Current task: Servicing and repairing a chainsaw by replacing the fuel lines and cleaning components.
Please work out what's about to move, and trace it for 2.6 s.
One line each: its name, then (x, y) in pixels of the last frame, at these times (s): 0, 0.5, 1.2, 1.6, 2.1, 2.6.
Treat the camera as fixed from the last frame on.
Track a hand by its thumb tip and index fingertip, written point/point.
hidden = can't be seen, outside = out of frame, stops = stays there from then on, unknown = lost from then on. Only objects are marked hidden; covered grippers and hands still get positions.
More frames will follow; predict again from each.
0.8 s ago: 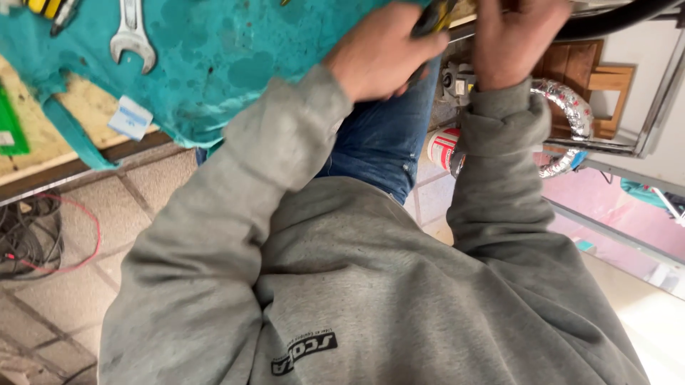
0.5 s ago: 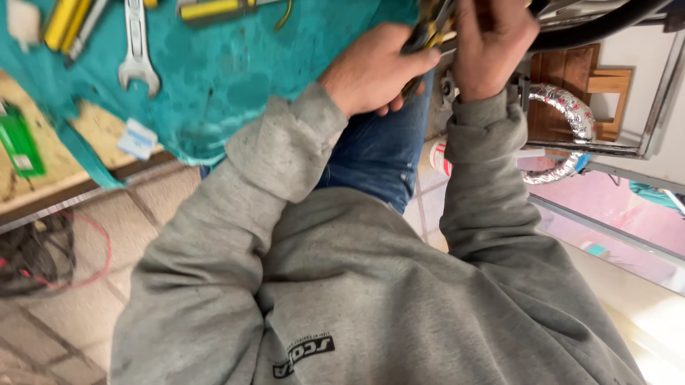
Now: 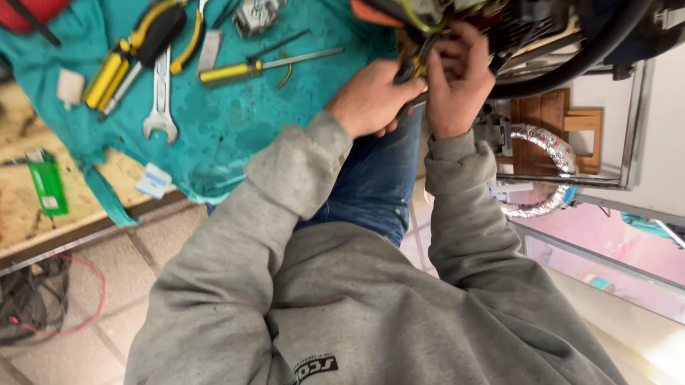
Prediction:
yellow and black pliers: (415, 64) (413, 59) (411, 59) (408, 54) (402, 44) (410, 46)
left hand: (424, 82)/(409, 100) (422, 73)/(405, 92) (415, 75)/(395, 75) (419, 65)/(402, 83) (412, 54)/(403, 76) (419, 54)/(405, 64)
right hand: (432, 51)/(450, 26) (429, 52)/(450, 24) (425, 55)/(446, 25) (449, 67)/(466, 47) unknown

